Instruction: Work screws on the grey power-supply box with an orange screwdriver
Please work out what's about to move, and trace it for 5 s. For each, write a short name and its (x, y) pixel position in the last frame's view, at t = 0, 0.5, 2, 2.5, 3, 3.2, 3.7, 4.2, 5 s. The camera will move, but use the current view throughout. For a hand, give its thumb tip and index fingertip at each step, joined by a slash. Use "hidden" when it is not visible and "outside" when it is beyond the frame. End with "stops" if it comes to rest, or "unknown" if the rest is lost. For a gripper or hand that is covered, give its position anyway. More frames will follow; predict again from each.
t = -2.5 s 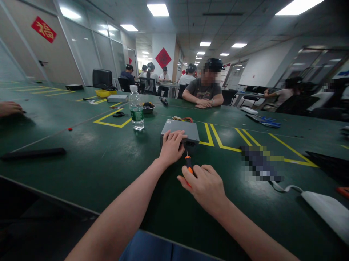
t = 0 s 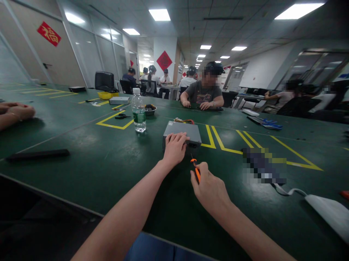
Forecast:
orange and black screwdriver: (195, 167) (190, 169) (196, 169) (228, 156) (218, 164) (219, 162) (216, 163) (211, 164) (202, 165)
right hand: (194, 172)/(195, 170) (189, 164)/(190, 171) (192, 172)/(192, 167) (230, 160)/(229, 154) (218, 168)/(216, 167) (220, 167)/(219, 166) (218, 168)/(213, 167) (213, 172)/(208, 165) (200, 182)/(192, 173)

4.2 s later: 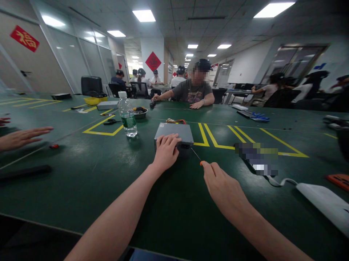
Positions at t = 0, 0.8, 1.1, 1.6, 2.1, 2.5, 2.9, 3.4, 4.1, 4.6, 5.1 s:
orange and black screwdriver: (203, 165) (194, 167) (199, 163) (196, 167) (200, 164) (203, 162) (203, 162) (202, 164) (201, 163) (201, 163) (198, 166)
right hand: (206, 173)/(201, 166) (194, 185)/(186, 176) (199, 176)/(196, 162) (200, 180)/(190, 174) (202, 178)/(196, 173) (204, 173)/(200, 166) (204, 174)/(199, 168) (203, 175)/(199, 171) (200, 175)/(198, 169) (202, 174)/(197, 168) (201, 178)/(192, 171)

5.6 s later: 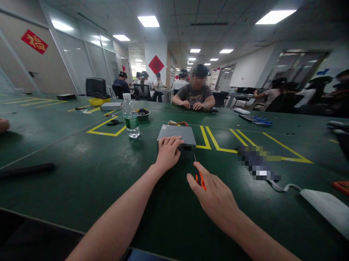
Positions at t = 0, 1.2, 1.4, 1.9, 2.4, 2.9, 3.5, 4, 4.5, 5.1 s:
orange and black screwdriver: (198, 170) (194, 169) (193, 170) (199, 168) (201, 167) (195, 169) (196, 166) (196, 164) (196, 165) (185, 171)
right hand: (201, 182)/(189, 176) (193, 190)/(187, 180) (192, 189)/(187, 176) (197, 181)/(196, 175) (199, 177)/(201, 169) (199, 178)/(197, 170) (198, 175)/(197, 167) (199, 175)/(198, 165) (199, 176)/(197, 167) (184, 191)/(175, 183)

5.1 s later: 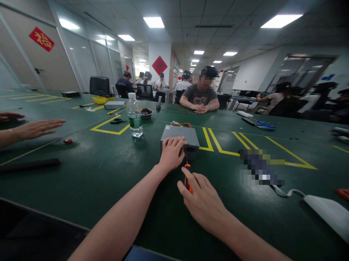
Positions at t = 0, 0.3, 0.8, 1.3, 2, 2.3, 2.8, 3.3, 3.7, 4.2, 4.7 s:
right hand: (187, 191)/(178, 183) (185, 186)/(185, 177) (187, 190)/(183, 179) (189, 191)/(179, 180) (183, 193)/(175, 181) (185, 192)/(185, 182) (180, 198)/(179, 184) (185, 194)/(184, 182) (184, 196)/(177, 181) (178, 199)/(176, 182) (183, 193)/(184, 179)

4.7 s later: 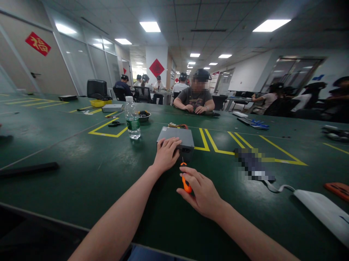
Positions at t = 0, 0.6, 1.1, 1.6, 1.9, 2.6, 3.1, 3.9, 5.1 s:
orange and black screwdriver: (184, 172) (182, 172) (179, 171) (183, 172) (188, 170) (187, 170) (188, 170) (187, 169) (209, 168)
right hand: (179, 191)/(180, 178) (177, 194)/(177, 181) (177, 194)/(173, 179) (183, 193)/(174, 177) (186, 186)/(184, 175) (187, 178)/(177, 175) (187, 177)/(179, 175) (188, 177)/(182, 178) (208, 175)/(205, 175)

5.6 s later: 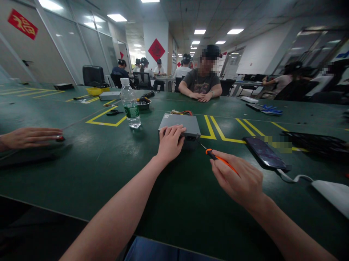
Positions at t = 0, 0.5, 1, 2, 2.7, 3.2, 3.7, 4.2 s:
orange and black screwdriver: (216, 157) (217, 157) (211, 160) (205, 159) (206, 160) (209, 157) (207, 160) (204, 160)
right hand: (215, 164)/(213, 164) (215, 164)/(213, 163) (210, 167)/(204, 166) (206, 174)/(197, 167) (204, 172)/(203, 165) (209, 168)/(209, 160) (210, 171)/(201, 164) (207, 172)/(194, 167)

